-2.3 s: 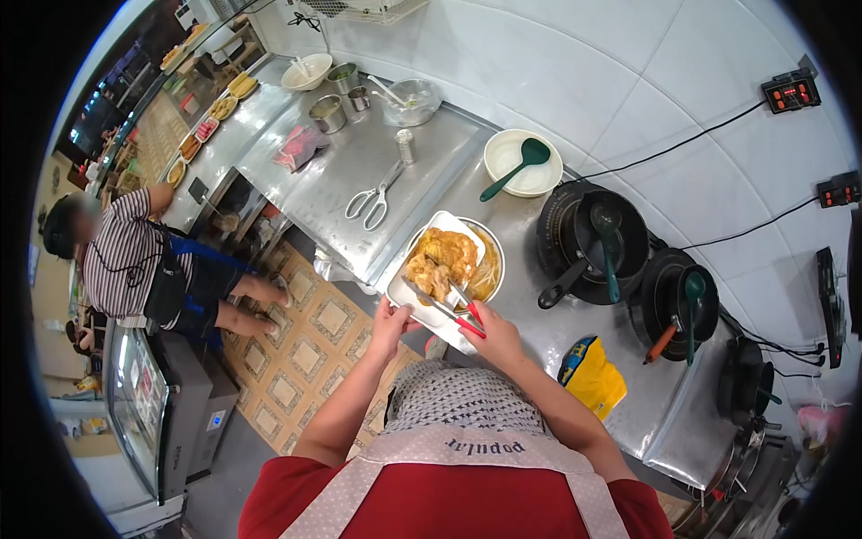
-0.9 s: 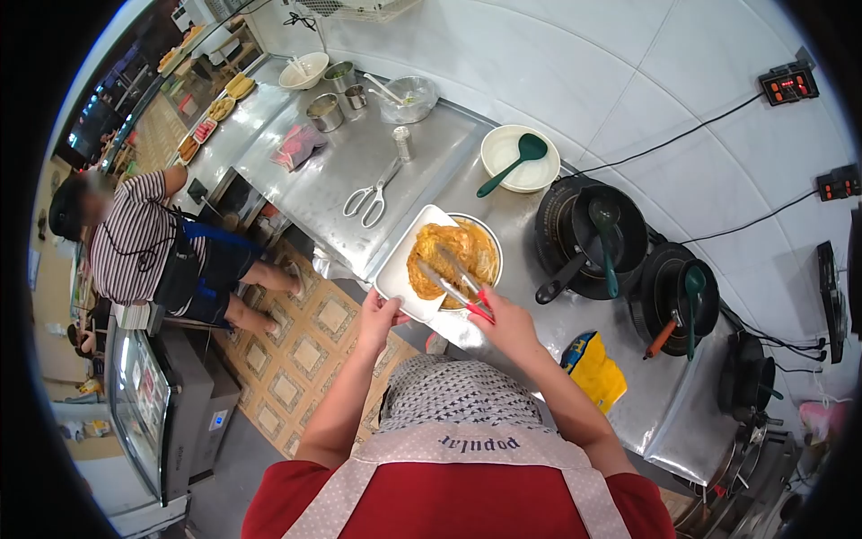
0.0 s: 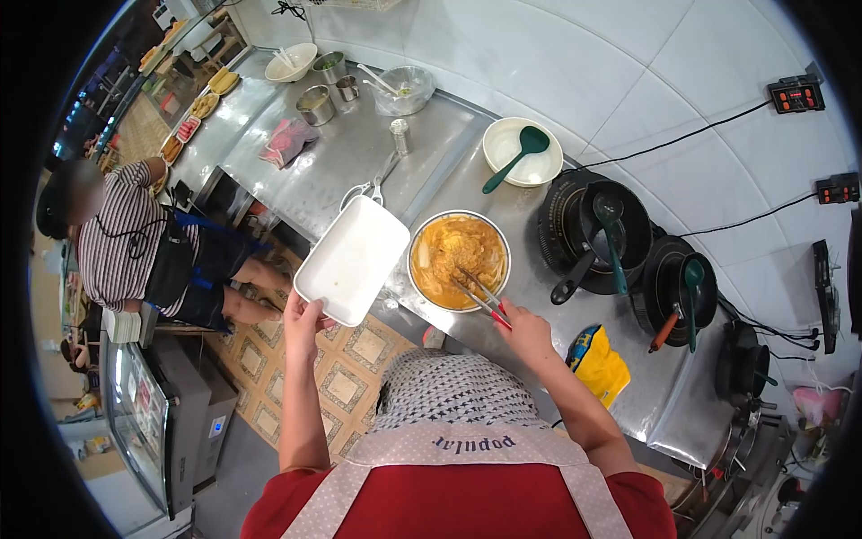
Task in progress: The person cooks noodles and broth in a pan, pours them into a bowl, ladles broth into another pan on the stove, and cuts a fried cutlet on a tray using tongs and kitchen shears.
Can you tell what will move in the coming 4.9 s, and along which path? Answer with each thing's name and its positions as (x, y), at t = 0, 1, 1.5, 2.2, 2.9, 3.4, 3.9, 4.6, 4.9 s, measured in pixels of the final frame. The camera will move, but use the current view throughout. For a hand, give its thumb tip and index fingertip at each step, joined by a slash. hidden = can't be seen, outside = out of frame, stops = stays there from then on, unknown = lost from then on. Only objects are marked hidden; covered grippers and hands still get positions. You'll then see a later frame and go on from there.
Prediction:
white rectangular tray: (352, 260) (323, 249) (329, 249) (342, 242) (341, 243) (364, 244) (403, 252) (509, 352) (586, 384)
red-handled metal tongs: (486, 302) (473, 271) (459, 256) (461, 257) (466, 247) (475, 223) (476, 287) (564, 399) (618, 419)
pile of fried food pieces: (459, 252) (457, 248) (459, 246) (464, 250) (465, 255) (357, 216) stops
left hand: (319, 300)/(313, 278) (291, 285)/(292, 274) (298, 288)/(299, 278) (305, 279)/(308, 270) (306, 279)/(308, 271) (327, 279)/(330, 265) (359, 280)/(366, 265) (440, 347)/(448, 330) (545, 387)/(548, 367)
right hand: (498, 327)/(506, 300) (491, 297)/(498, 281) (491, 274)/(489, 266) (487, 279)/(489, 266) (490, 268)/(496, 258) (494, 257)/(499, 230) (492, 322)/(505, 289) (557, 428)/(578, 402) (596, 452)/(608, 440)

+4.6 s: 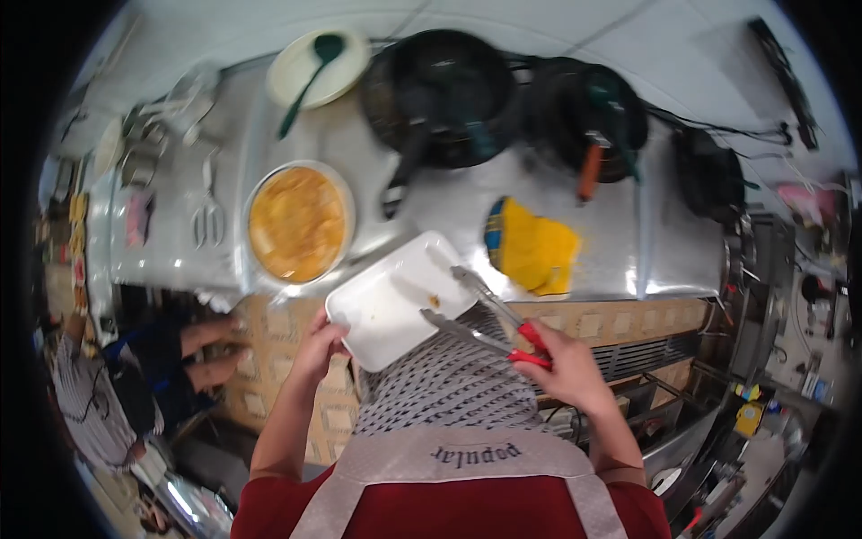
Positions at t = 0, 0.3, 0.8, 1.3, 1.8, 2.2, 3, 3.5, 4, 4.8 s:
white rectangular tray: (404, 299) (528, 283) (626, 132) stops
red-handled metal tongs: (498, 327) (587, 309) (622, 279) (549, 227) stops
white plastic soup spoon: (130, 136) (130, 136) (130, 136) (130, 136) (130, 136) (130, 136) (124, 136) (128, 130) (119, 149) (193, 267)
left hand: (336, 328)/(340, 302) (481, 309)/(477, 280) (610, 205)/(598, 190) (291, 305)/(280, 298) (216, 293)/(207, 270) (185, 318)/(180, 290) (160, 313)/(160, 288) (159, 307)/(162, 281) (170, 301)/(170, 278) (203, 304)/(200, 283)
right hand: (507, 366)/(523, 319) (580, 362)/(592, 337) (607, 305)/(617, 298) (548, 257)/(574, 236) (307, 313)/(299, 301) (143, 217)/(142, 210) (125, 141)/(124, 126) (123, 135)/(125, 132) (123, 163)/(115, 164) (213, 320)/(203, 307)

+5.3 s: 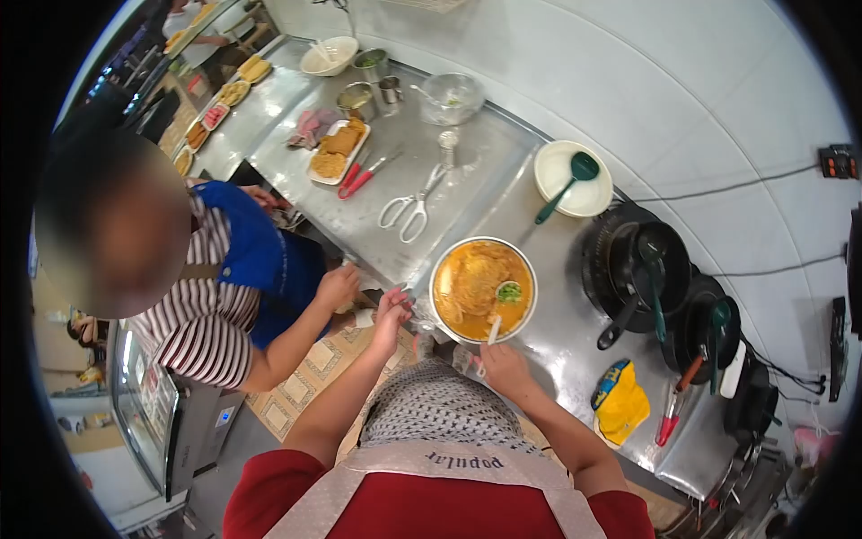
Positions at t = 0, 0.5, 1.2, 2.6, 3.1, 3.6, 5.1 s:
black pan with black handle: (649, 267) (649, 267) (690, 255) (721, 470) (712, 465) (704, 488) (696, 508)
green plastic ladle: (655, 283) (655, 283) hidden (725, 482) (714, 480) (708, 502) (699, 516)
long steel ladle with wooden handle: hidden hidden (714, 528) (719, 491) (733, 504) (726, 532) (733, 509)
left hand: (403, 308)/(400, 288) (496, 241)/(501, 228) (693, 333)/(681, 343) (714, 518)/(712, 517) (705, 516)/(701, 517) (701, 533)/(697, 533) outside
right hand: (479, 364)/(484, 348) (519, 403)/(529, 384) outside (696, 507)/(696, 505) (714, 508)/(712, 510) (732, 524)/(730, 525) (716, 518)/(716, 517)

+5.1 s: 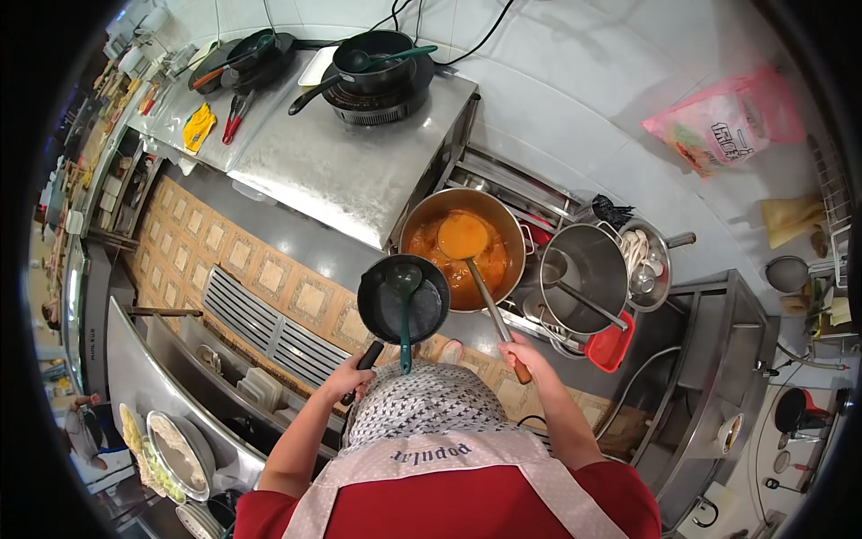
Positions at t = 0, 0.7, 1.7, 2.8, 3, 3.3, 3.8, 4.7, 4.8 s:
black pan with black handle: (403, 299) (427, 278) (426, 281) (423, 283) (427, 279) (438, 281) (400, 295) (173, 194) (162, 177)
green plastic ladle: (405, 313) (426, 300) (425, 297) (422, 301) (426, 301) (438, 302) (397, 321) (170, 200) (159, 182)
long steel ladle with wooden handle: (482, 290) (471, 316) (492, 272) (498, 312) (492, 320) (507, 312) (500, 297) hidden hidden
left hand: (374, 376)/(370, 370) (395, 344)/(392, 337) (392, 344)/(385, 342) (394, 347)/(383, 349) (396, 345)/(386, 345) (407, 352)/(404, 351) (359, 375)/(355, 379) (160, 241)/(158, 248) (149, 219)/(147, 225)
right hand: (500, 346)/(502, 344) (526, 416)/(523, 393) (530, 366)/(541, 340) (534, 415)/(528, 393) (522, 419)/(522, 395) (538, 410)/(537, 385) (559, 376)/(556, 383) (251, 168)/(255, 164) (248, 150)/(252, 145)

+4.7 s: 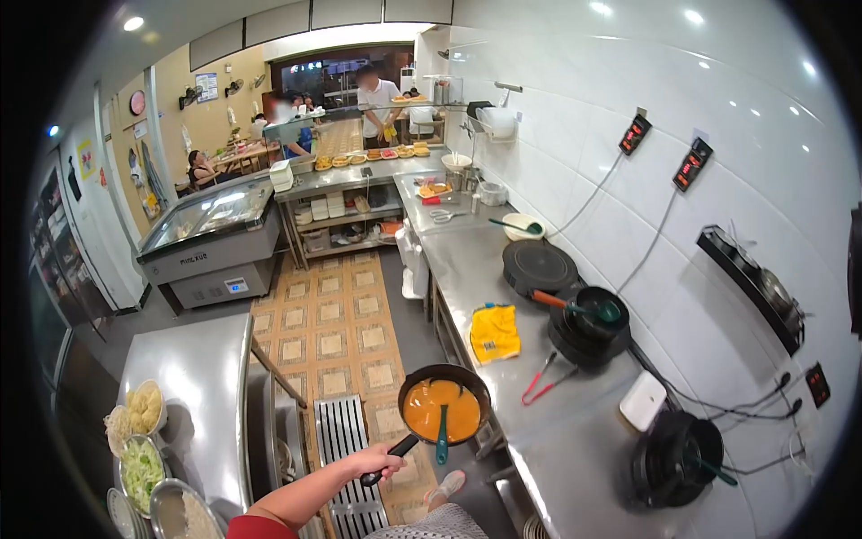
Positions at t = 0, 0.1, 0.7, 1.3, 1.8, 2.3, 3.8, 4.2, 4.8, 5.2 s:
black pan with black handle: (443, 406) (442, 366) (494, 251) (542, 254) stops
green plastic ladle: (443, 420) (443, 379) (492, 252) (535, 252) stops
white rectangular tray with fried cutlets: (434, 191) (434, 191) (434, 191) (434, 191) (434, 191) (434, 191) (450, 254) (457, 257) stops
kitchen shears with pale handles: (446, 216) (446, 216) (446, 216) (446, 216) (446, 216) (446, 216) (460, 285) (441, 257) (445, 239) (452, 237)
red-handled metal tongs: (436, 201) (436, 201) (436, 201) (436, 201) (436, 201) (436, 201) (436, 201) (438, 201) (439, 205) (454, 227)
flat brown fried cutlet: hidden hidden hidden hidden hidden (435, 172) (457, 250) (466, 255) stops
left hand: (405, 464)/(395, 466) (408, 420)/(399, 420) (461, 260)/(456, 260) (507, 241)/(504, 240) (444, 253)/(448, 260) (402, 237)/(402, 241) (428, 248)/(432, 251) (440, 209)/(436, 197) (432, 206)/(442, 202) (450, 230)/(463, 226)
right hand: (557, 490)/(559, 483) (557, 456)/(560, 449) (565, 463)/(580, 463) (604, 276)/(608, 275) (634, 156)/(637, 131) (500, 211)/(496, 211) (445, 285)/(469, 290) (438, 252)/(435, 265) (442, 232)/(438, 250) (448, 228)/(446, 249)

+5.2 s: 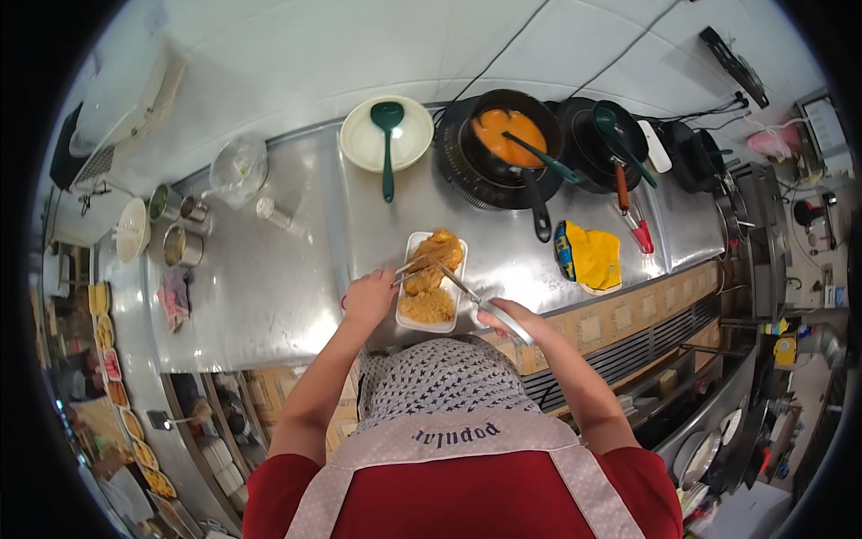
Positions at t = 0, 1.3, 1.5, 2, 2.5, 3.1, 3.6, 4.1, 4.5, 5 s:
kitchen shears with pale handles: (482, 305) (552, 161) (554, 160) (556, 166) (559, 164) (553, 159) (557, 162) (554, 142) (558, 156) (563, 158)
red-handled metal tongs: (384, 282) (502, 171) (494, 170) (469, 166) (479, 158) (486, 146) (495, 159) (520, 152) (502, 159) (470, 146)
flat brown fried cutlet: (434, 255) (513, 128) (510, 131) (506, 144) (511, 137) (499, 114) (517, 134) (523, 110) (512, 126) (513, 141)
left hand: (395, 293)/(390, 263) (512, 163)/(510, 169) (504, 162)/(506, 168) (481, 159)/(483, 169) (492, 150)/(495, 161) (497, 135)/(499, 145) (506, 156)/(502, 159) (533, 146)/(532, 150) (513, 153)/(511, 158) (486, 151)/(473, 157)
right hand: (478, 314)/(482, 314) (570, 135)/(549, 169) (571, 132)/(550, 165) (566, 142)/(549, 174) (571, 145)/(553, 171) (570, 141)/(547, 174) (568, 139)/(551, 169) (582, 114)/(540, 158) (578, 131)/(549, 164) (566, 148)/(561, 171)

